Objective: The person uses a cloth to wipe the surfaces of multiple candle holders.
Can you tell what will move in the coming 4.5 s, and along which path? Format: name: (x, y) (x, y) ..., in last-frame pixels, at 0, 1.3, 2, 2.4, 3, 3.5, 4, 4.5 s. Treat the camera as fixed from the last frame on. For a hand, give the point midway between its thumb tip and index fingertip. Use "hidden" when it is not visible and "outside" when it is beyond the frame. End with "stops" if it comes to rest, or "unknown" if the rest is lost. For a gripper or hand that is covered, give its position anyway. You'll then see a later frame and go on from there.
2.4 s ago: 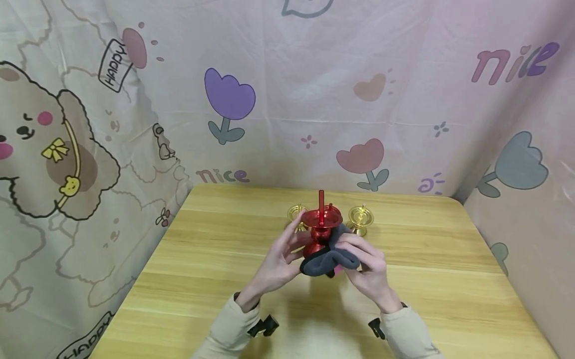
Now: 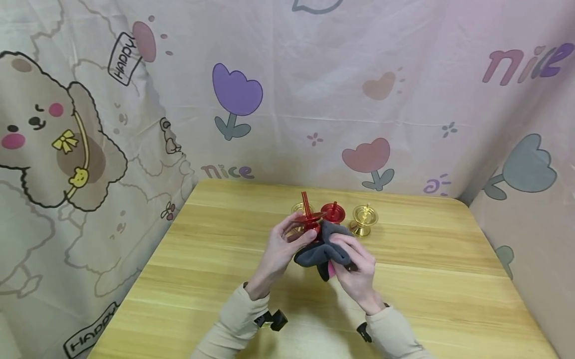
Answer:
red metallic candle holder: (309, 225) (309, 225) (306, 227) (308, 224) (306, 227) (305, 226) (305, 228) (294, 230)
left hand: (308, 223) (305, 223) (304, 225) (305, 223) (306, 224) (305, 225) (301, 225) (287, 221)
right hand: (325, 248) (327, 245) (325, 246) (327, 246) (326, 244) (324, 246) (324, 254) (338, 246)

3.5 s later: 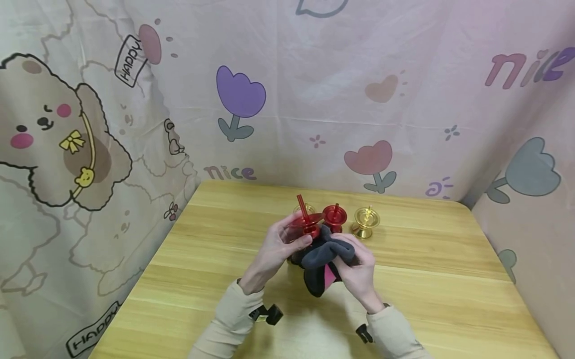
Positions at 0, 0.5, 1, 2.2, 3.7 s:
red metallic candle holder: (307, 227) (307, 229) (296, 230) (268, 223) (268, 225)
gray and pink cloth: (323, 258) (322, 260) (334, 263) (347, 267) hidden
left hand: (307, 226) (303, 226) (289, 222) (258, 221) unknown
right hand: (326, 247) (326, 255) (340, 247) (359, 252) unknown

